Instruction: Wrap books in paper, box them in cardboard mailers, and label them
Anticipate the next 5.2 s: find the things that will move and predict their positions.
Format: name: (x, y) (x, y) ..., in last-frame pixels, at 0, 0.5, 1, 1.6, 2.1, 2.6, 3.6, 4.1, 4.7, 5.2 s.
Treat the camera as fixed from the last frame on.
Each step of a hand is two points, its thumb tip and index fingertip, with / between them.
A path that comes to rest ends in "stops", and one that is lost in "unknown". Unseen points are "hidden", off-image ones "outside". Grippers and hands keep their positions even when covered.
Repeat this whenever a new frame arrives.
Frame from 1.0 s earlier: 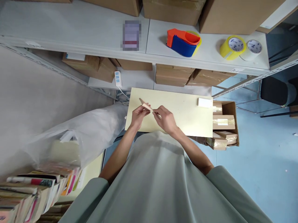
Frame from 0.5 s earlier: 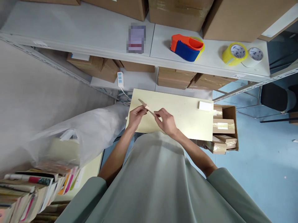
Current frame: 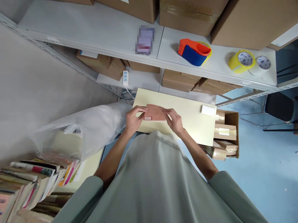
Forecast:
small pink book: (155, 113) (150, 114) (144, 103) stops
white wrapping sheet: hidden hidden hidden hidden hidden (26, 155) (141, 126) (177, 123) (172, 120) (174, 119)
left hand: (148, 111)/(146, 112) (144, 114)/(144, 113) (129, 112)/(129, 108) (77, 141)/(75, 139) (84, 138)/(90, 139) (34, 163)/(40, 165) (123, 121)/(126, 118) (165, 116)/(158, 116) (160, 110)/(157, 111) (161, 110)/(159, 112)
right hand: (165, 114)/(161, 113) (154, 116)/(152, 116) (142, 108)/(142, 108) (60, 140)/(67, 137) (39, 154)/(53, 149) (46, 159)/(11, 153) (161, 122)/(167, 123) (195, 118)/(197, 122) (188, 122)/(189, 125) (171, 117)/(170, 117)

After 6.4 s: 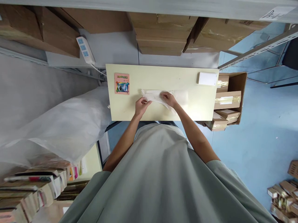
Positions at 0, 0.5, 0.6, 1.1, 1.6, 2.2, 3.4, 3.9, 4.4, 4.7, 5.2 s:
small pink book: (122, 84) (122, 84) (122, 84) (122, 84) (122, 84) (122, 84) (122, 84) (123, 85) (121, 87) (129, 92) (171, 100)
left hand: (151, 101)/(147, 101) (142, 106)/(141, 107) (142, 105)/(141, 107) (147, 104)/(146, 100) (161, 109)/(151, 91) (162, 108)/(154, 89) (152, 101)/(144, 89) (119, 93)/(117, 88) (118, 91)/(118, 94) (123, 97)/(125, 99) (165, 105)/(165, 106)
right hand: (162, 96)/(159, 95) (158, 101)/(159, 95) (157, 104)/(159, 96) (167, 108)/(172, 97) (170, 105)/(174, 93) (166, 103)/(171, 92) (170, 100)/(177, 89) (125, 100)/(127, 90) (128, 101)/(130, 93) (136, 99)/(139, 99) (176, 108)/(176, 109)

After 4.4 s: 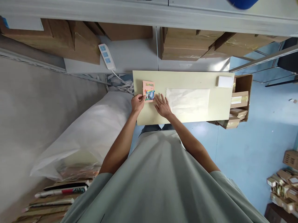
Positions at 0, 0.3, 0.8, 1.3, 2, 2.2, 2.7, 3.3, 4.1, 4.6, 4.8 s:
small pink book: (149, 91) (160, 96) (195, 102) (195, 100) (194, 100) (193, 101) (193, 99) (193, 100) (193, 100) (186, 102) (182, 103)
white wrapping sheet: (188, 103) (188, 103) (188, 103) (188, 103) (190, 99) (191, 100) (185, 99) (184, 98) (183, 100) (180, 101) (178, 102)
left hand: (145, 96)/(145, 98) (156, 101)/(155, 103) (188, 107)/(188, 107) (189, 104)/(189, 104) (188, 104)/(187, 105) (186, 105)/(186, 105) (193, 105)/(187, 102) (200, 106)/(192, 103) (193, 106)/(191, 106) (185, 109)/(184, 112) (180, 110)/(182, 115)
right hand: (155, 104)/(154, 96) (167, 102)/(166, 102) (199, 108)/(197, 109) (198, 106)/(197, 107) (204, 101)/(204, 104) (201, 102)/(199, 104) (196, 100)/(192, 99) (195, 91)/(196, 92) (197, 94)/(192, 93) (185, 91)/(185, 92) (181, 91)/(181, 94)

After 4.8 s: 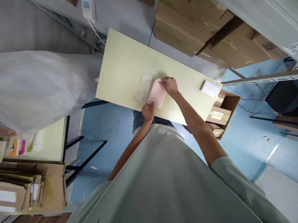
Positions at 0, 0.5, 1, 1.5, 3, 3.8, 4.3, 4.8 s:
small pink book: (157, 94) (159, 94) (159, 94) (154, 92) (131, 72) (120, 59) stops
white wrapping sheet: (151, 90) (155, 89) (155, 90) (151, 88) (131, 70) (121, 58) stops
left hand: (153, 102)/(153, 108) (151, 95)/(153, 87) (153, 96)/(155, 90) (146, 95)/(151, 88) (121, 79)/(127, 74) (96, 84)/(98, 85) (66, 148)/(74, 143) outside
right hand: (161, 82)/(161, 85) (168, 92)/(169, 87) (163, 98)/(164, 97) (155, 98)/(156, 97) (138, 83)/(140, 77) (120, 86)/(123, 84) (90, 132)/(98, 124) (17, 189)/(35, 171)

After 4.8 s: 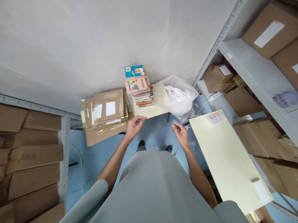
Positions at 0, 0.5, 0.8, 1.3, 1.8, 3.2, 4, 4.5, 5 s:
small cardboard mailer box with overlapping white labels: (98, 111) (98, 111) (98, 111) (94, 111) (91, 95) (246, 156) (245, 153) (237, 155) (235, 155)
left hand: (144, 118)/(146, 120) (114, 122)/(110, 108) (116, 122)/(115, 109) (110, 122)/(115, 113) (61, 96)/(71, 95) (235, 139)/(226, 136) (229, 139)/(232, 138) (233, 138)/(229, 137) (236, 143)/(228, 142)
right hand: (173, 125)/(172, 124) (129, 120)/(133, 121) (123, 120)/(127, 121) (114, 120)/(120, 120) (121, 114)/(130, 114) (252, 179)/(246, 176) (245, 167)/(242, 168) (256, 174)/(243, 167) (241, 171)/(235, 166)

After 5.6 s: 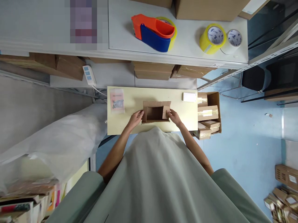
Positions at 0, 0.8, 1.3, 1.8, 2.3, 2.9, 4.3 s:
small cardboard mailer box with overlapping white labels: (156, 111) (158, 111) (159, 110) (159, 110) (159, 108) (158, 112) (147, 119)
left hand: (146, 111)/(145, 113) (148, 111)/(146, 110) (149, 115)/(146, 109) (150, 112)/(145, 109) (151, 112)/(143, 96) (149, 111)/(148, 110) (130, 59)/(137, 57)
right hand: (166, 110)/(165, 111) (168, 110)/(167, 109) (170, 111)/(170, 108) (169, 111)/(170, 109) (170, 107)/(172, 100) (169, 112)/(170, 111) (149, 40)/(158, 25)

